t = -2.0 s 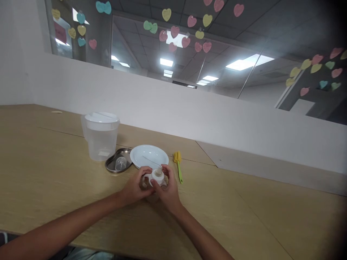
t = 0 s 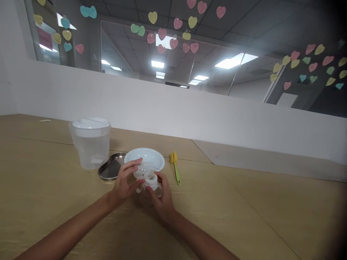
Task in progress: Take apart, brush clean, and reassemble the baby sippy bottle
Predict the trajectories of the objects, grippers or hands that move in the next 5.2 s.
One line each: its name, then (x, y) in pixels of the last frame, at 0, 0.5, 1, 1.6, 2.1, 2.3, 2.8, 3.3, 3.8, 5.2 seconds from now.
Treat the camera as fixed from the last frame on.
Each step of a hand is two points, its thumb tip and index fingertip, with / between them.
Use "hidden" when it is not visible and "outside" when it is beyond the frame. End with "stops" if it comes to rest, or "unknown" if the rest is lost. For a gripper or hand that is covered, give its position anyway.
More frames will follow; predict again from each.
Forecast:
clear dome cap: (141, 172) (145, 174) (146, 175) stops
left hand: (141, 178)/(136, 167) (143, 181)/(139, 170) (143, 183)/(147, 167) (143, 184)/(143, 164) (143, 185)/(144, 165) (143, 185)/(143, 164) (143, 185)/(144, 165) (143, 184)/(143, 165) (147, 193)/(147, 170) (149, 191)/(149, 171)
right hand: (150, 186)/(153, 174) (146, 188)/(149, 173) (146, 188)/(149, 171) (149, 184)/(149, 175) (150, 185)/(150, 175) (150, 185)/(150, 176) (150, 185)/(149, 176) (149, 185)/(150, 176) (149, 185)/(151, 169) (149, 183)/(151, 166)

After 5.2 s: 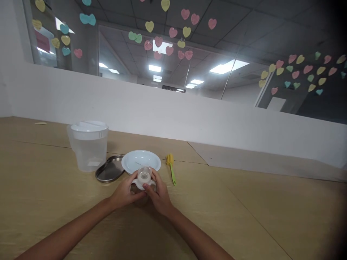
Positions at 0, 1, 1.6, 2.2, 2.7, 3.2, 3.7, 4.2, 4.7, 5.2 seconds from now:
clear dome cap: (144, 175) (153, 171) (155, 172) (160, 165) (154, 170) (152, 169) (151, 168) (149, 169) (147, 168) (144, 165)
right hand: (145, 184)/(147, 168) (153, 179)/(158, 164) (156, 182)/(162, 169) (161, 173)/(165, 162) (157, 174)/(154, 166) (159, 176)/(152, 168) (158, 173)/(153, 163) (156, 173)/(153, 164) (153, 173)/(151, 165) (154, 173)/(149, 169)

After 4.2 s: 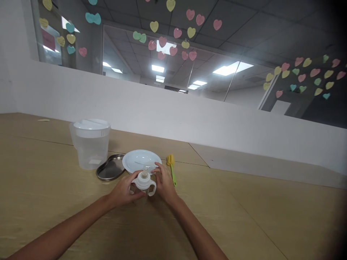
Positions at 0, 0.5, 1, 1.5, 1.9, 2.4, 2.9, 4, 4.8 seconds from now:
clear dome cap: (150, 169) (148, 168) (144, 165) (137, 163) stops
white screw collar ring: (144, 178) (144, 178) (144, 178) (145, 177) (144, 178) (144, 178) (142, 180) (156, 142) (147, 157)
silicone nipple with straw: (145, 174) (144, 174) (144, 173) (146, 174) (145, 174) (145, 174) (141, 177) (157, 138) (144, 152)
left hand: (144, 193)/(146, 173) (144, 193)/(145, 173) (144, 193)/(145, 173) (146, 195)/(149, 178) (144, 196)/(148, 180) (144, 197)/(147, 182) (144, 196)/(146, 183) (146, 198)/(150, 180) (145, 198)/(149, 179)
right hand: (157, 173)/(154, 164) (154, 173)/(151, 165) (154, 173)/(150, 169) (143, 185)/(146, 174) (151, 180)/(147, 170) (148, 183)/(150, 168) (145, 188)/(143, 174) (159, 145)/(157, 139) (146, 154)/(147, 155)

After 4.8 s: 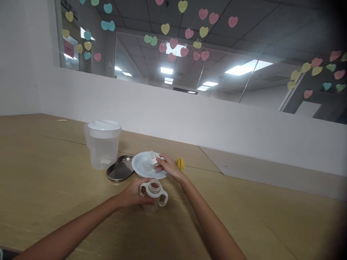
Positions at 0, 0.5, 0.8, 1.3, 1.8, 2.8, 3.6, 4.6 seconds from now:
white screw collar ring: (156, 160) (157, 157) (159, 158) (159, 161) (159, 164) (160, 170) (157, 172) (157, 172)
silicone nipple with straw: (153, 155) (155, 152) (160, 154) (156, 162) (151, 170) stops
clear pitcher with white lid: (104, 144) (104, 144) (104, 144) (104, 144) (104, 144) (104, 144) (104, 145) (128, 142)
left hand: (155, 204)/(159, 184) (155, 204)/(159, 185) (155, 204)/(159, 184) (156, 205)/(159, 185) (156, 205)/(160, 186) (129, 168)/(128, 154) (90, 131)/(92, 137) (138, 127)/(135, 126)
right hand: (156, 157)/(156, 157) (157, 156)/(159, 155) (155, 158)/(157, 156) (154, 164)/(160, 160) (163, 168)/(153, 158) (160, 172)/(159, 168) (162, 164)/(159, 160) (159, 146)/(157, 146)

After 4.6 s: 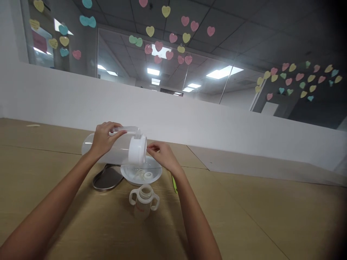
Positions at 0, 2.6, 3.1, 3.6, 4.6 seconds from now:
clear pitcher with white lid: (115, 147) (92, 150) stops
yellow sponge brush with green handle: (174, 182) (174, 182) (172, 173) (192, 164) (167, 163)
left hand: (126, 132)/(122, 130) (75, 135)/(79, 142) unknown
right hand: (148, 150)/(146, 149) (174, 165)/(174, 170) (172, 184)/(172, 184) (179, 172)/(180, 169) (168, 178)/(165, 172)

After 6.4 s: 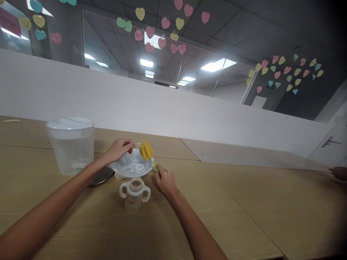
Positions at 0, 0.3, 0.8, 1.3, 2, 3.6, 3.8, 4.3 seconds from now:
white screw collar ring: (139, 168) (139, 168) (139, 168) (139, 168) (138, 167) (101, 171) (101, 174) (102, 175)
silicone nipple with straw: (137, 146) (138, 147) (104, 160) (101, 175) (101, 175) (101, 175) hidden hidden
left hand: (133, 145)/(133, 150) (134, 143)/(132, 152) (103, 157)/(101, 157) (104, 168)/(105, 163) (138, 170)/(138, 169) (100, 171)/(101, 169) (103, 175)/(101, 171) unknown

